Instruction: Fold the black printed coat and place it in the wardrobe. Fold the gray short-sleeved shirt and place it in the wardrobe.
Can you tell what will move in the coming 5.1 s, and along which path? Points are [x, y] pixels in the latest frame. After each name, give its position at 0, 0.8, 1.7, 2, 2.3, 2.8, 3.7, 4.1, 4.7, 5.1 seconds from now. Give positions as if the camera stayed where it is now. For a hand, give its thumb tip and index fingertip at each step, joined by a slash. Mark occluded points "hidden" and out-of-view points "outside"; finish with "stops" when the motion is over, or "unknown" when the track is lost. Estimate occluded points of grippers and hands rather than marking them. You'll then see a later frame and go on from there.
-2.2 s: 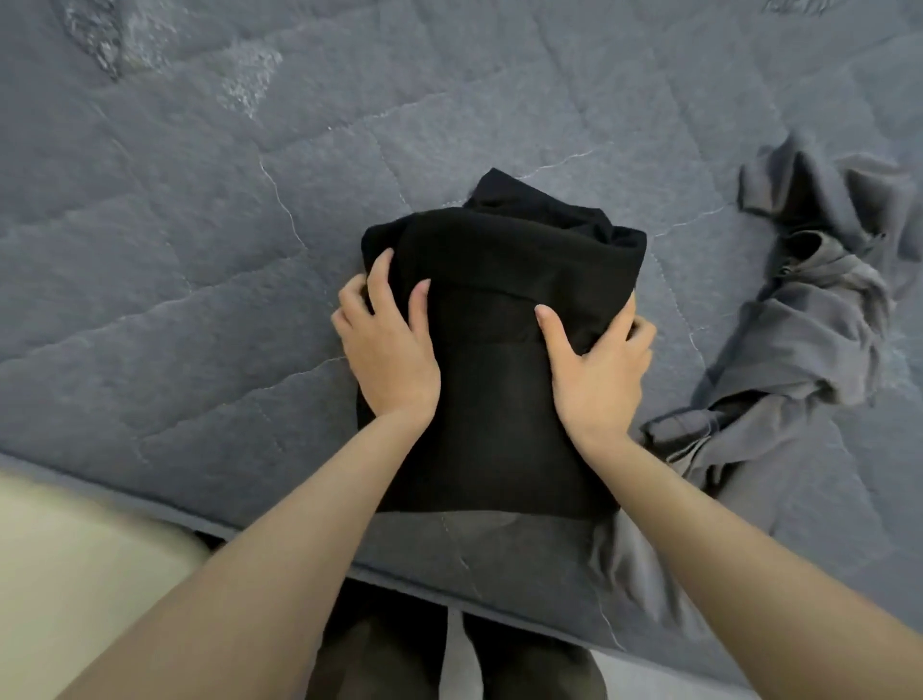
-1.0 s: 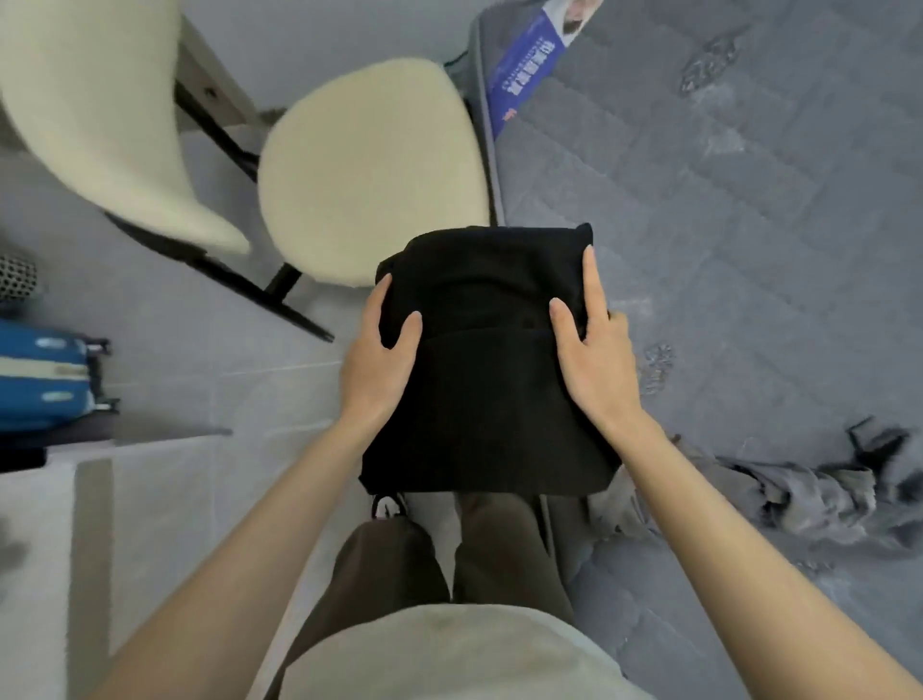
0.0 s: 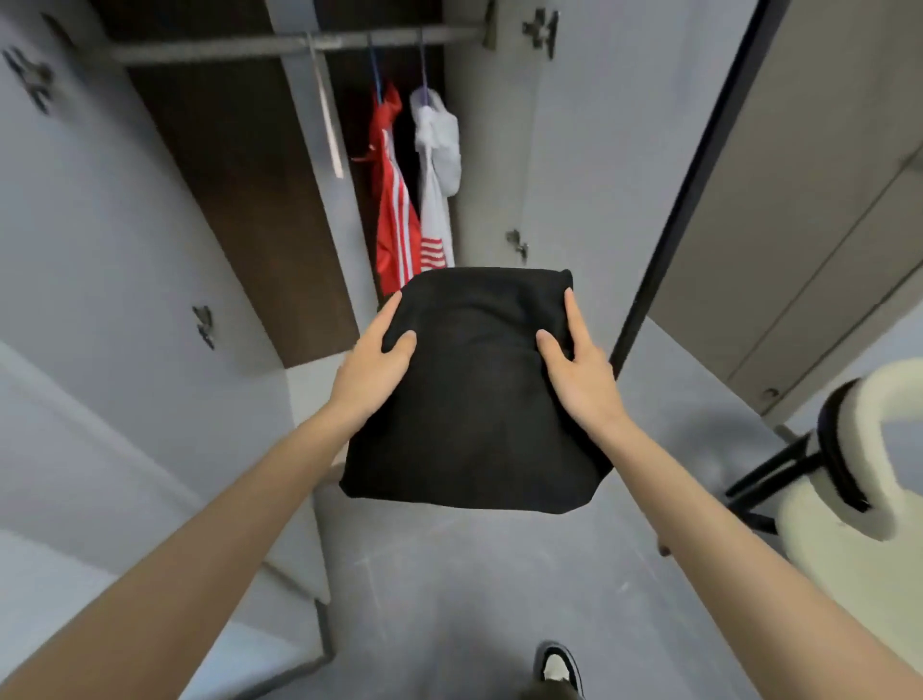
black folded coat: [479, 390] outside outside outside outside outside outside outside hidden hidden
left hand: [412, 326]/[400, 285] outside outside outside outside outside outside outside outside outside
right hand: [542, 325]/[571, 281] outside outside outside outside outside outside outside outside outside

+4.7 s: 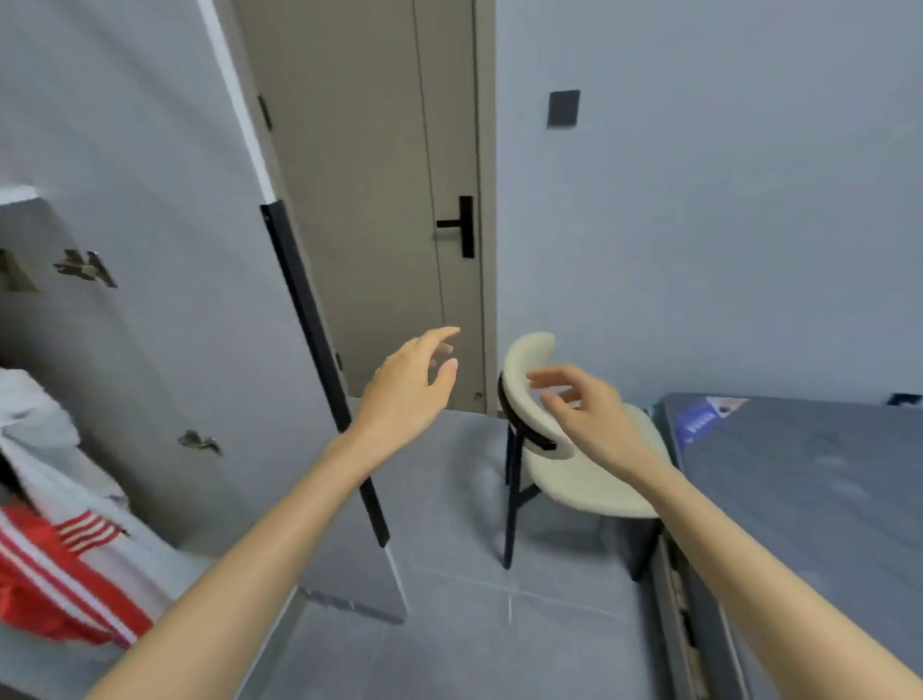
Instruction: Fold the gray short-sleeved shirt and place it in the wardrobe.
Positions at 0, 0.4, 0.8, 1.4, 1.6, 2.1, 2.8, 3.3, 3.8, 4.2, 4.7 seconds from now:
gray printed short-sleeved shirt: hidden outside outside outside outside outside outside outside outside outside [921, 593]
left hand: [451, 358]/[460, 326] [798, 488]/[802, 455] outside outside/[911, 691] outside/[910, 698] [882, 665]/[884, 672] [836, 491]/[824, 466] outside outside [898, 518]/[922, 507] outside
right hand: [543, 393]/[523, 380] [914, 579]/[884, 550] outside outside outside outside outside outside outside outside outside

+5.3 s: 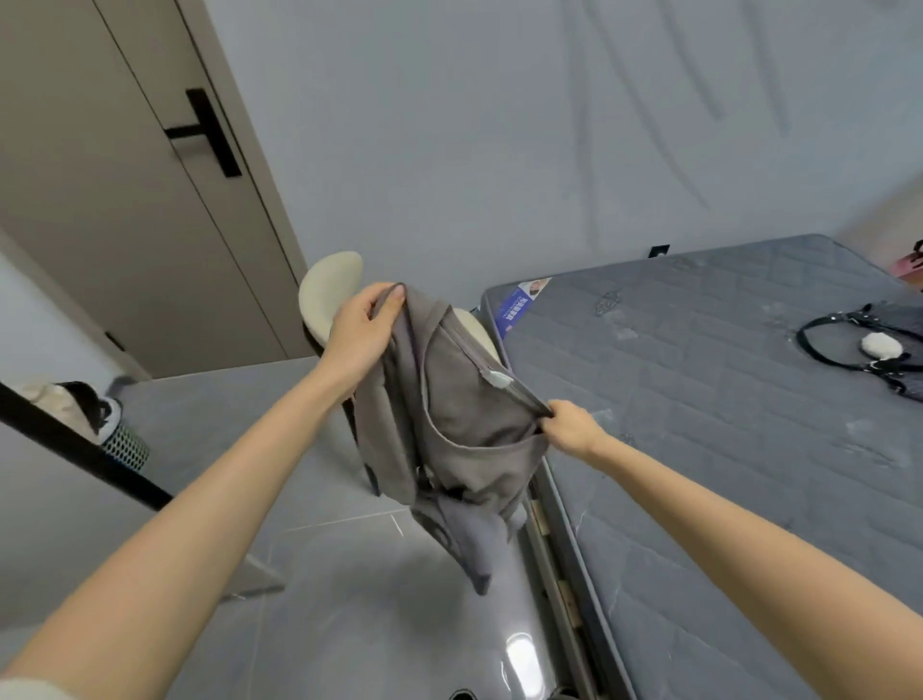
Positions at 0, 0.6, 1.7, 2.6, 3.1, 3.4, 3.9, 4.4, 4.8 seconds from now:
gray printed short-sleeved shirt: [454, 440] [377, 474] [583, 445] [603, 382] [598, 420] [598, 420] [598, 416] [592, 392] [600, 410]
left hand: [401, 289]/[412, 300] [241, 323]/[252, 344] [514, 294]/[500, 312] [591, 252]/[585, 261] [587, 304]/[587, 297] [550, 355]/[552, 339] [550, 348]/[548, 347] [528, 328]/[526, 326] [581, 349]/[574, 358]
right hand: [544, 422]/[545, 430] [511, 392]/[508, 363] [783, 382]/[785, 392] [735, 307]/[730, 315] [665, 341]/[670, 346] [609, 359]/[602, 357] [587, 344]/[588, 344] [571, 320]/[573, 316] [609, 343]/[617, 350]

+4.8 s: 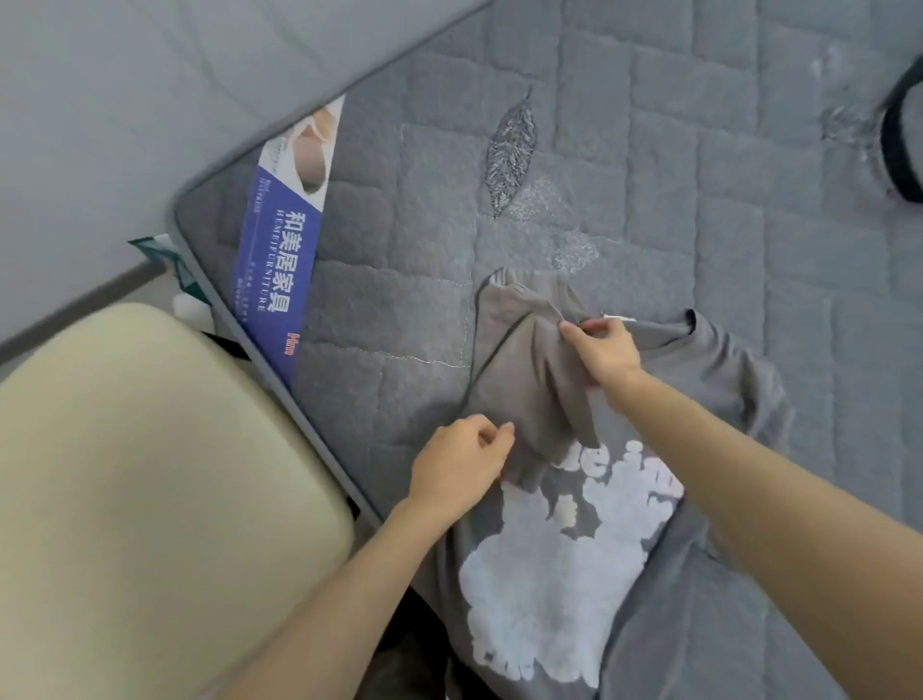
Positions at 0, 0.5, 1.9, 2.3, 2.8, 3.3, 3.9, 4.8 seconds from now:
gray printed short-sleeved shirt: [577, 512] [576, 513] [582, 526] [582, 526] [625, 518] [638, 520] [582, 520] [586, 528]
left hand: [516, 425]/[502, 447] [438, 479]/[439, 456] [603, 493]/[622, 469] [734, 470]/[746, 448] [812, 479]/[821, 433] [820, 459]/[833, 454] [714, 468]/[679, 426] [662, 422]/[647, 424]
right hand: [557, 324]/[575, 328] [636, 388]/[623, 367] [738, 504]/[734, 484] [751, 529]/[758, 561] [860, 551]/[883, 546] [816, 549]/[844, 540] [713, 575]/[711, 562] [672, 571]/[681, 569]

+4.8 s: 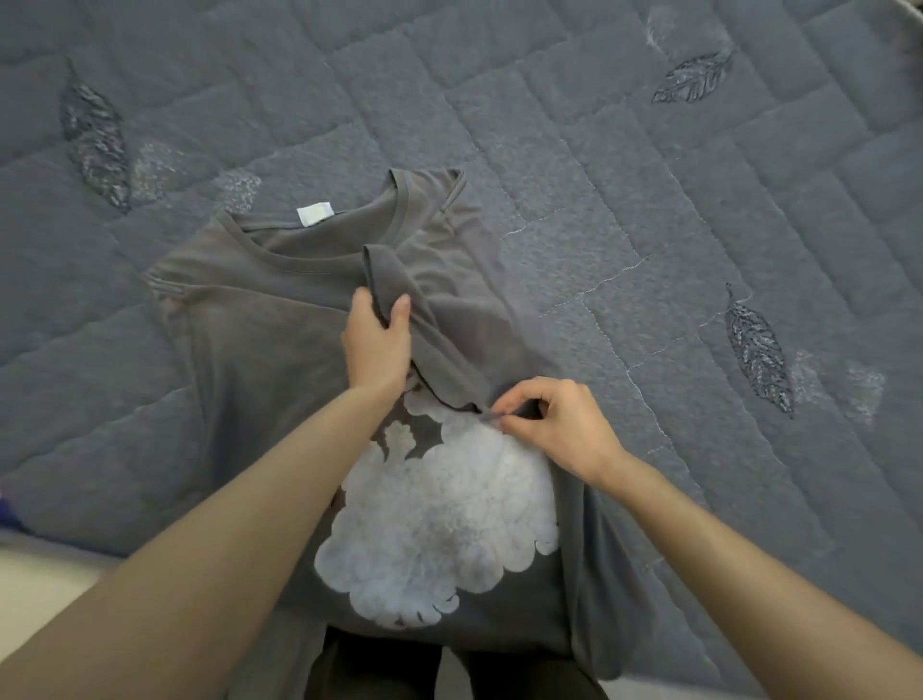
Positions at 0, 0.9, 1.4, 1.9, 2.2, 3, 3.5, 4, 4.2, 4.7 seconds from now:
gray printed short-sleeved shirt: [411, 440] [399, 433] [392, 425] [387, 409] [385, 412] [419, 491] [441, 532] [433, 530] [435, 523] [345, 396]
left hand: [401, 294]/[391, 306] [339, 301]/[326, 311] [329, 289]/[326, 290] [280, 275]/[247, 231] [275, 300]/[202, 196] [241, 461]/[284, 396] [364, 637]/[357, 619] [274, 454]/[273, 399] [280, 440]/[265, 420] [137, 212]/[157, 196]
right hand: [492, 422]/[492, 416] [533, 353]/[532, 316] [454, 215]/[446, 201] [424, 240]/[409, 201] [410, 237]/[416, 176] [503, 380]/[486, 348] [519, 552]/[545, 522] [490, 398]/[458, 350] [483, 388]/[480, 352] [471, 206]/[468, 167]

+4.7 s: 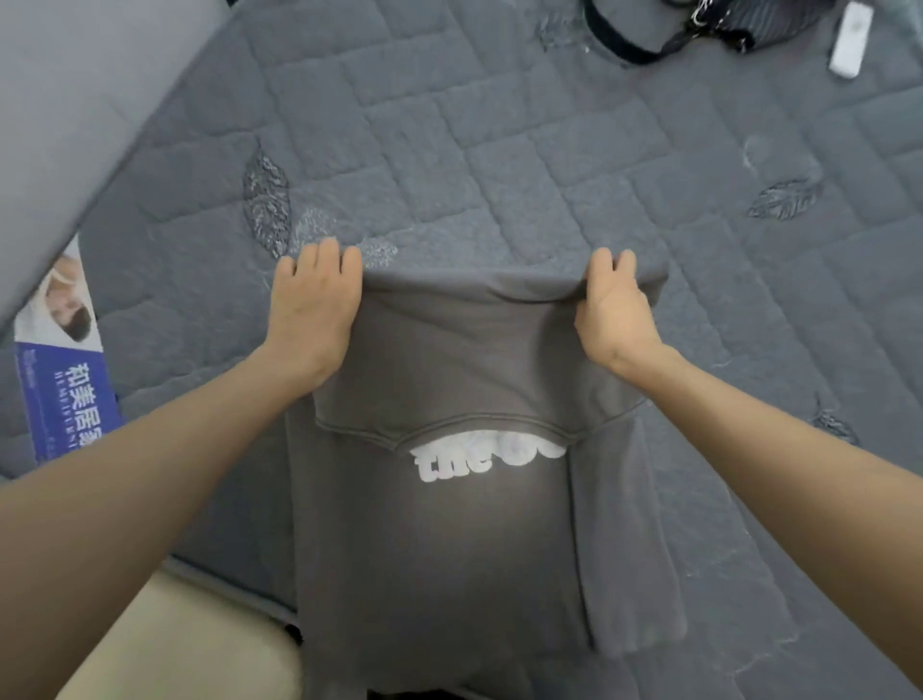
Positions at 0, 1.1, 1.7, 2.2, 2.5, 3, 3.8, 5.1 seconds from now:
gray printed short-sleeved shirt: [476, 462] [487, 518] [495, 518] [514, 524] [612, 580] outside [786, 655] [750, 631]
left hand: [328, 281]/[342, 267] [391, 669]/[409, 576] [490, 457]/[478, 407] [564, 435]/[545, 438] [652, 458]/[617, 443] outside [819, 594]/[786, 568] [771, 586]/[747, 516]
right hand: [598, 302]/[598, 268] [650, 600]/[643, 575] [555, 589]/[534, 589] [590, 574]/[571, 583] [774, 634]/[760, 627] outside outside [836, 684]/[905, 693]

